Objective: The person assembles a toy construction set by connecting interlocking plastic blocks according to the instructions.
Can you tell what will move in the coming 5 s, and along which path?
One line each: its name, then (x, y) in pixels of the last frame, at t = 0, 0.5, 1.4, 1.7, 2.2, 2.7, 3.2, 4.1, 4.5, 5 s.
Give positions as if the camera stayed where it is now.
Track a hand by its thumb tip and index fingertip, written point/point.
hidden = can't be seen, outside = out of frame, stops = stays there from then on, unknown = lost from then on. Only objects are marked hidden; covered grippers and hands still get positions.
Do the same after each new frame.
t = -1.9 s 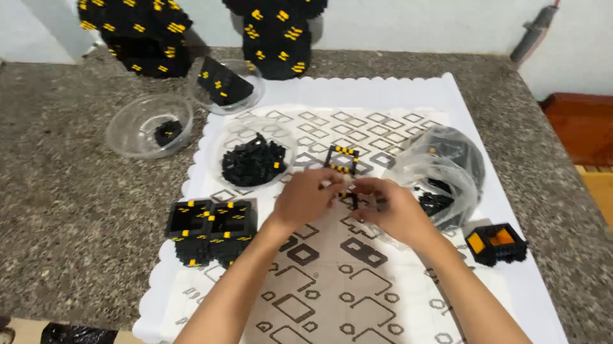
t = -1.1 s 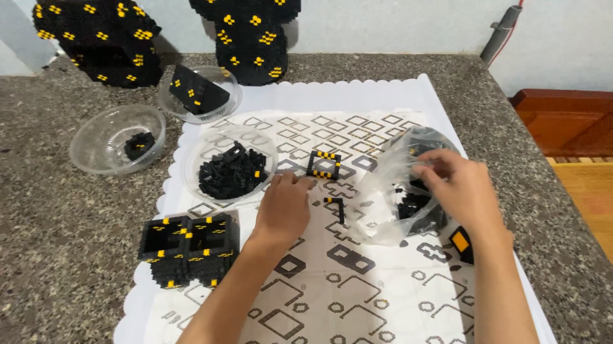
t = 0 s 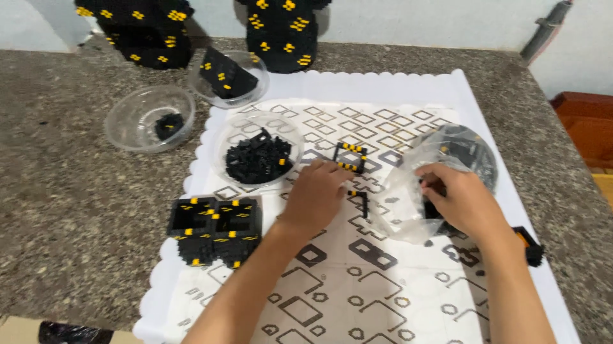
tiny yellow brick: (282, 161) hidden hidden hidden hidden hidden hidden (291, 166) (290, 162) (294, 159)
left hand: (340, 187)/(352, 175) (259, 188)/(277, 182) (257, 184)/(285, 158) (262, 180)/(284, 163) (268, 176)/(282, 161) (258, 179)/(284, 153) (255, 183)/(277, 160) (292, 170)/(296, 162) (288, 165)/(292, 158) (291, 163)/(295, 157)
right hand: (429, 189)/(418, 176) (425, 189)/(416, 177) (427, 190)/(414, 176) (425, 189)/(414, 176) (413, 179)/(408, 168) stops

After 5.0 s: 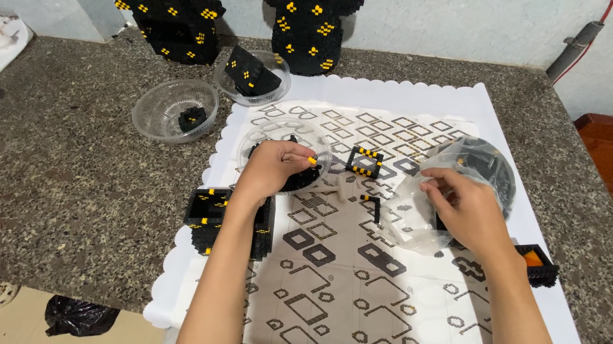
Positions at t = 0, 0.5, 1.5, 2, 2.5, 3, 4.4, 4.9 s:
clear plastic bag of black blocks: (425, 206) (426, 206) (457, 199) stops
tiny yellow brick: (312, 160) (312, 160) (383, 193) hidden hidden hidden (299, 174) (299, 174)
left hand: (310, 163)/(314, 157) (308, 162)/(315, 156) (381, 189)/(387, 183) (379, 192)/(386, 185) (391, 198)/(395, 189) (388, 195)/(390, 187) (359, 183)/(366, 179) (368, 186)/(371, 176)
right hand: (427, 188)/(423, 176) (427, 188)/(424, 177) (390, 189)/(373, 188) (386, 194)/(379, 198) (393, 196)/(389, 202) (389, 194)/(385, 202) (366, 208)/(370, 193) (380, 205)/(381, 186)

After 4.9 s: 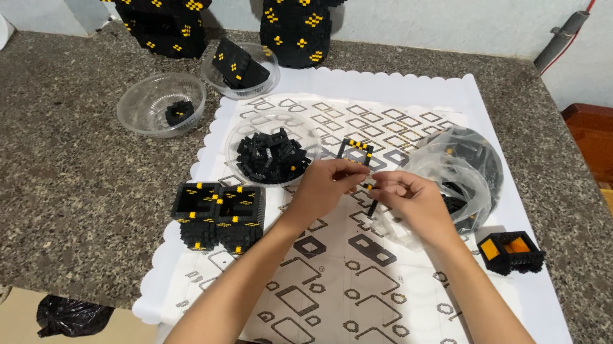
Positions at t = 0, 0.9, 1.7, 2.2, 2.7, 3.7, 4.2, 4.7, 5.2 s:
left hand: (362, 179)/(365, 169) (369, 182)/(369, 171) (368, 182)/(368, 170) (367, 182)/(366, 171) (368, 182)/(367, 170) (369, 183)/(371, 180) (351, 178)/(352, 169) (348, 181)/(345, 172) (359, 163)/(355, 160)
right hand: (374, 197)/(375, 178) (383, 195)/(386, 167) (381, 194)/(386, 169) (381, 193)/(386, 167) (383, 194)/(387, 166) (375, 196)/(381, 170) (373, 197)/(376, 176) (366, 217)/(367, 183) (364, 216)/(366, 185)

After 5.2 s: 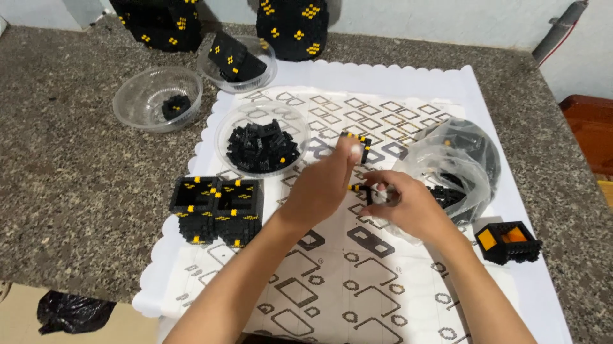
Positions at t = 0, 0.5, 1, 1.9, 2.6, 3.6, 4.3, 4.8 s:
L-shaped black and yellow block piece: (366, 191) (368, 191) (368, 191) (367, 192) (369, 191) (372, 183) (375, 175) (380, 184)
small white plastic hammer: (355, 153) (359, 156) (360, 176) (364, 166) (358, 180) hidden hidden (325, 179)
left hand: (355, 159)/(351, 155) (358, 165)/(351, 168) (355, 182)/(354, 177) (363, 172)/(362, 165) (359, 174)/(362, 168) (351, 170)/(353, 161) (361, 170)/(360, 162) (344, 147)/(341, 149)
right hand: (361, 212)/(363, 181) (362, 213)/(364, 179) (360, 211)/(362, 178) (359, 212)/(364, 180) (360, 211)/(364, 177) (369, 207)/(372, 170) (371, 197)/(374, 160) (385, 179)/(384, 164)

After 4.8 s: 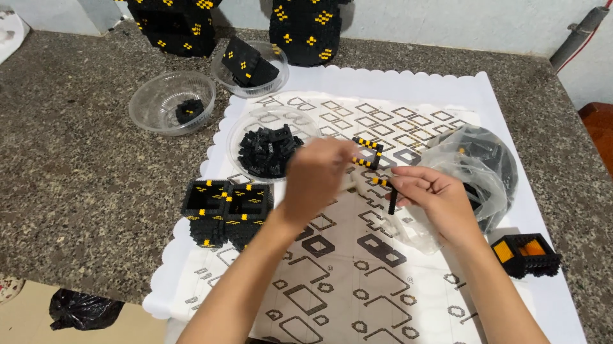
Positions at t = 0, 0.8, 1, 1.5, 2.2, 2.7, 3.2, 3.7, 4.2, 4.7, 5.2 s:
L-shaped black and yellow block piece: (391, 190) (367, 214) (362, 216) (380, 188) (388, 192) (387, 191) (392, 194) stops
small black brick: hidden hidden hidden (336, 146) (355, 163) (368, 174) (375, 178) (378, 180) (378, 180) (379, 181) hidden
left hand: (356, 153)/(353, 154) (288, 165)/(297, 154) (296, 153)/(304, 142) (337, 154)/(349, 142) (346, 175)/(356, 171) (362, 170)/(369, 168) (370, 176)/(377, 169) (372, 177)/(378, 171) (372, 179)/(377, 171) (374, 180)/(379, 173) (378, 182)/(382, 175)
right hand: (397, 186)/(395, 171) (372, 212)/(358, 186) (365, 217)/(351, 189) (385, 194)/(381, 176) (392, 192)/(386, 178) (389, 193)/(385, 175) (388, 191)/(391, 174) stops

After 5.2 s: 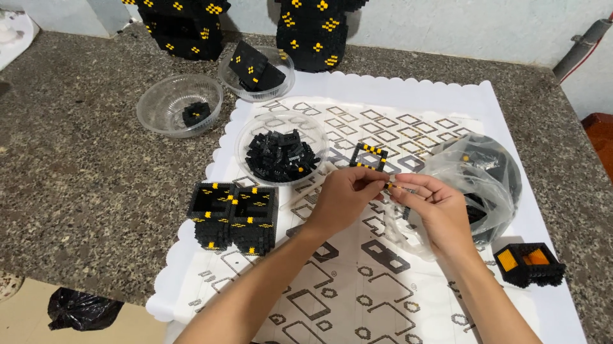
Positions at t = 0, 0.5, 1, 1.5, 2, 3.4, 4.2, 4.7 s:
L-shaped black and yellow block piece: (397, 193) (398, 191) (398, 192) (397, 192) (395, 193) (381, 205) (375, 200) (375, 202)
small white plastic hammer: hidden hidden hidden hidden hidden (356, 173) (366, 185) (367, 173)
small black brick: hidden hidden hidden hidden hidden (366, 206) (361, 199) (357, 194)
left hand: (381, 185)/(385, 178) (381, 182)/(386, 176) (382, 183)/(386, 176) (383, 183)/(387, 176) (384, 184)/(387, 178) (342, 184)/(349, 168) (357, 194)/(365, 180) (367, 177)/(356, 179)
right hand: (393, 197)/(397, 176) (396, 194)/(400, 174) (394, 193)/(398, 174) (395, 194)/(398, 173) (391, 195)/(395, 173) (383, 215)/(382, 190) (394, 226)/(394, 193) (378, 219)/(377, 184)

